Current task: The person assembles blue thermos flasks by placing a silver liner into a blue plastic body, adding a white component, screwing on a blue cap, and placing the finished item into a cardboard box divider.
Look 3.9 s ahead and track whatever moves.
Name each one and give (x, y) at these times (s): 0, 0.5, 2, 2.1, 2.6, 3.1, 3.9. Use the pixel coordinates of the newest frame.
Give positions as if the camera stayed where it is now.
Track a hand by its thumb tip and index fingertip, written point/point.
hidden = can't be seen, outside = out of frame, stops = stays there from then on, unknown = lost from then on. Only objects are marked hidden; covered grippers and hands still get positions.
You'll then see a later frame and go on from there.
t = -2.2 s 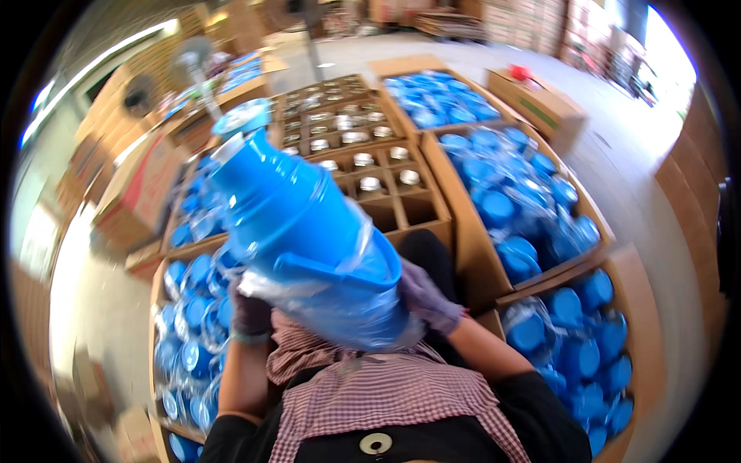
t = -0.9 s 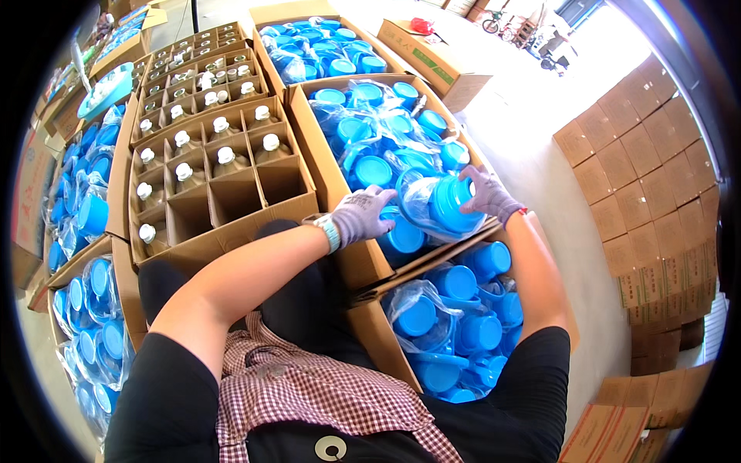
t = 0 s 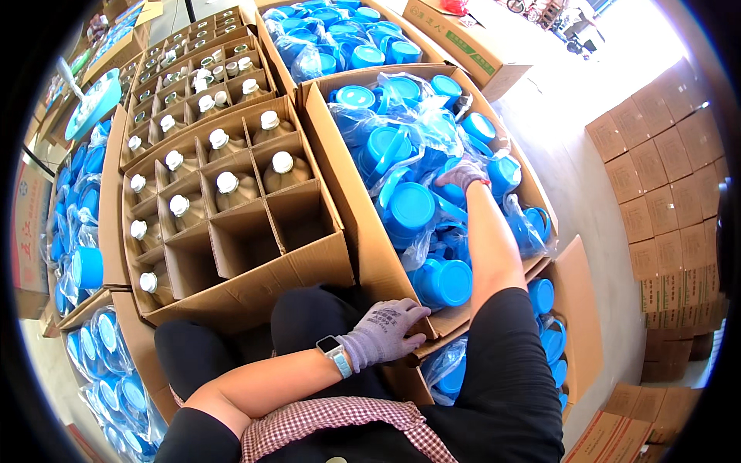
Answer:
blue thermos body with handle: hidden (456, 203) (278, 394) (276, 389) (218, 375) (256, 345) (229, 386)
blue thermos shoulder piece: hidden (460, 188) (238, 312) (254, 307) (159, 304) (215, 259) (175, 311)
blue thermos cup cap: (452, 176) (500, 241) hidden hidden (500, 246) stops
left hand: (424, 338)/(427, 311) (427, 340)/(431, 312) (282, 453)/(208, 399) (279, 453)/(217, 396) (100, 298)/(137, 269) (186, 266)/(208, 262) (133, 334)/(162, 304)
right hand: (440, 185)/(469, 154) (493, 250)/(508, 219) outside outside outside (269, 301)/(250, 300) (185, 383)/(161, 301)

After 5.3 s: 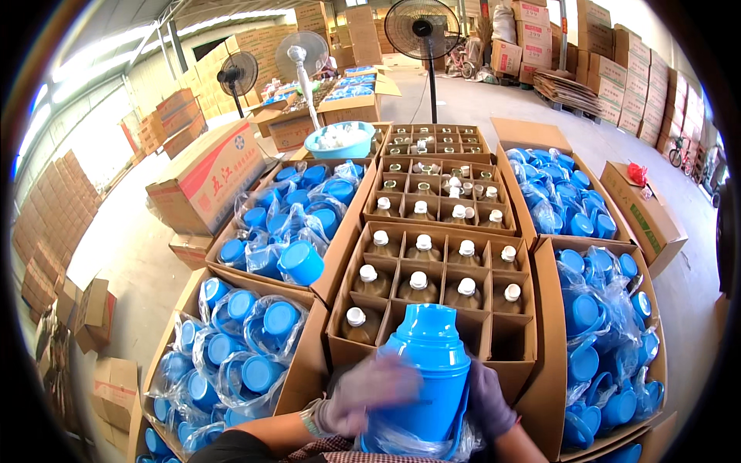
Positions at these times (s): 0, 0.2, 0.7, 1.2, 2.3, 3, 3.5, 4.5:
blue thermos shoulder piece: (427, 338) (426, 335) (428, 337) (425, 338) (402, 283) (372, 275) (307, 304) (429, 331)
silver liner with white stopper: (465, 295) (465, 295) (465, 295) (465, 295) (465, 295) (488, 246) (445, 272) hidden
left hand: (363, 403)/(402, 363) (361, 406)/(397, 362) (368, 397)/(403, 360) (351, 348)/(381, 333) (378, 264)/(409, 265) (332, 248)/(377, 239) (302, 276)/(344, 272) (415, 303)/(454, 310)
right hand: (465, 367)/(461, 353) (468, 361)/(459, 342) (467, 373)/(470, 342) (476, 371)/(478, 338) (453, 282)/(459, 270) (488, 209)/(508, 170) (453, 131)/(462, 132) (485, 316)/(484, 310)

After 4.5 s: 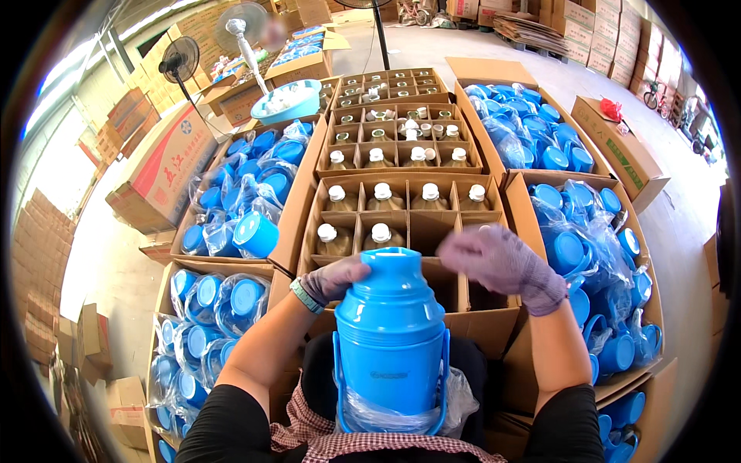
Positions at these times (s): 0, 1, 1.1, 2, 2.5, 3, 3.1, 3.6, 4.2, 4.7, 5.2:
blue thermos body with handle: (391, 373) (394, 377) (390, 379) (388, 376) (374, 386) outside (367, 460) (403, 445) outside outside outside
blue thermos shoulder piece: (390, 289) (394, 291) (390, 292) (390, 294) (361, 304) (381, 395) (430, 359) (508, 386) outside (409, 452) (409, 429)
left hand: (361, 262)/(415, 262) (377, 331)/(360, 271) (350, 324)/(361, 274) (379, 292)/(384, 272) (369, 285)/(403, 290) (297, 349)/(327, 302) (364, 446)/(326, 378) outside/(428, 405) outside/(358, 430) outside/(357, 392) outside/(338, 389)
right hand: (448, 267)/(447, 260) (421, 307)/(404, 242) (413, 310)/(398, 242) (388, 308)/(397, 248) (338, 348)/(352, 269) (307, 452)/(273, 415) (393, 338)/(404, 313) (492, 401)/(495, 359) outside outside outside/(324, 415)

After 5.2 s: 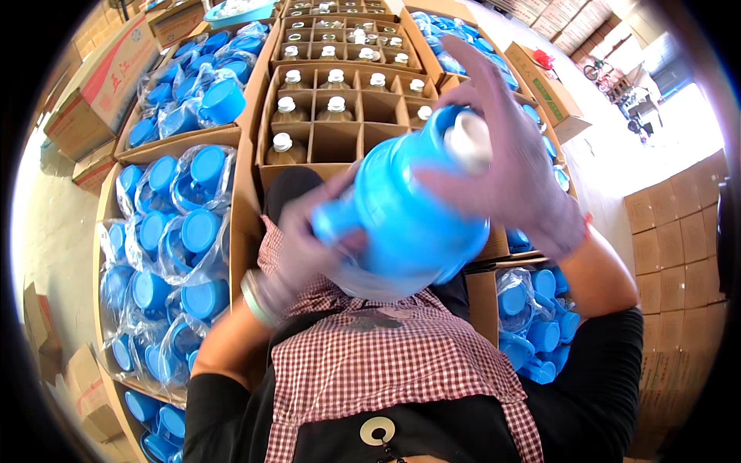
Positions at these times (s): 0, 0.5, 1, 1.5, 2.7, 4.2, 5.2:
blue thermos body with handle: (394, 243) (386, 294) (394, 236) (397, 154) (367, 163) (533, 262) (576, 194)
blue thermos shoulder piece: (431, 179) (420, 264) (376, 154) (219, 76) (216, 91) (536, 292) (620, 235)
silver liner with white stopper: (465, 141) (423, 238) (334, 118) hidden hidden (527, 302) hidden
left hand: (376, 242)/(355, 166) (325, 285)/(343, 183) (285, 243)/(298, 182) (201, 173)/(252, 136) (197, 182)/(238, 147) (516, 209)/(517, 182) (535, 219)/(522, 211)
right hand: (423, 175)/(446, 51) (428, 361)/(353, 202) (472, 237)/(518, 88) (443, 213)/(462, 198) (423, 224)/(427, 203) (481, 320)/(518, 271) (612, 256)/(628, 241)

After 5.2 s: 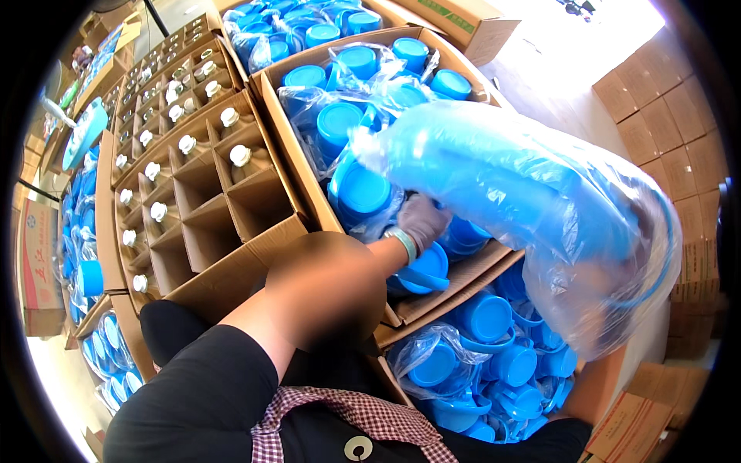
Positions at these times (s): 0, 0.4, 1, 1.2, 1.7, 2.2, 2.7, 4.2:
blue thermos body with handle: (498, 174) (455, 154) (428, 159) (406, 177) (416, 172) stops
blue thermos shoulder piece: (608, 226) (502, 114) (432, 128) (412, 160) (424, 154) (424, 154) hidden hidden
blue thermos cup cap: (520, 187) (520, 187) (520, 187) (520, 187) (518, 178) (455, 128) (427, 145) (427, 145)
blue thermos body with handle: (509, 198) (509, 198) (509, 198) (509, 198) (509, 198) (509, 198) (524, 192) (174, 396)
blue thermos shoulder piece: hidden hidden hidden hidden hidden (526, 187) (528, 182) (97, 345)
left hand: (455, 211)/(437, 200) (480, 234)/(473, 216) (501, 214)/(500, 185) (460, 197)/(457, 209) (389, 237)/(407, 203) (140, 273)/(149, 262) (109, 319)/(112, 309) (124, 367)/(117, 343)
right hand: (596, 262)/(626, 224) (526, 122)/(487, 76) (454, 138)/(414, 137) (426, 167)/(407, 158) (507, 198)/(523, 161) (456, 151)/(465, 109) (508, 200)/(526, 174) outside/(266, 459)

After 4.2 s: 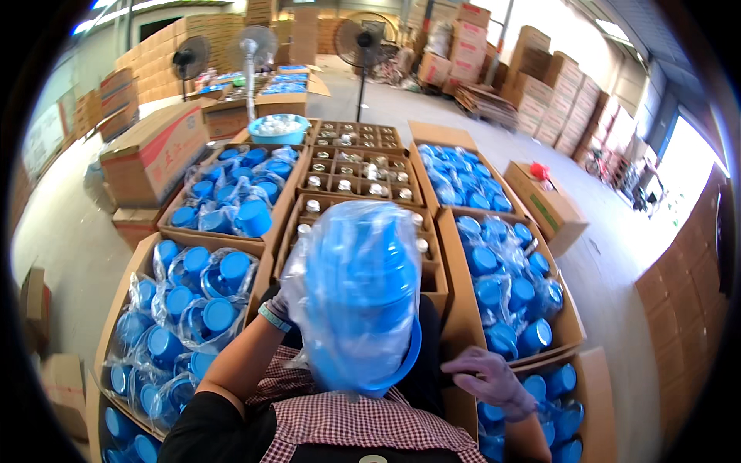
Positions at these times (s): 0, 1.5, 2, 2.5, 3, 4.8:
blue thermos body with handle: (357, 324) (364, 297) (378, 288) (366, 290) (373, 281) (385, 276)
left hand: (330, 281)/(339, 266) (350, 241)/(352, 231) (352, 233)/(358, 229) (322, 259)/(334, 256) (320, 263)/(328, 258) (335, 268)/(347, 253)
right hand: (457, 380)/(448, 364) (372, 259)/(376, 240) (389, 246)/(382, 233) (373, 286)/(376, 257) (392, 266)/(394, 248) (397, 260)/(389, 250)

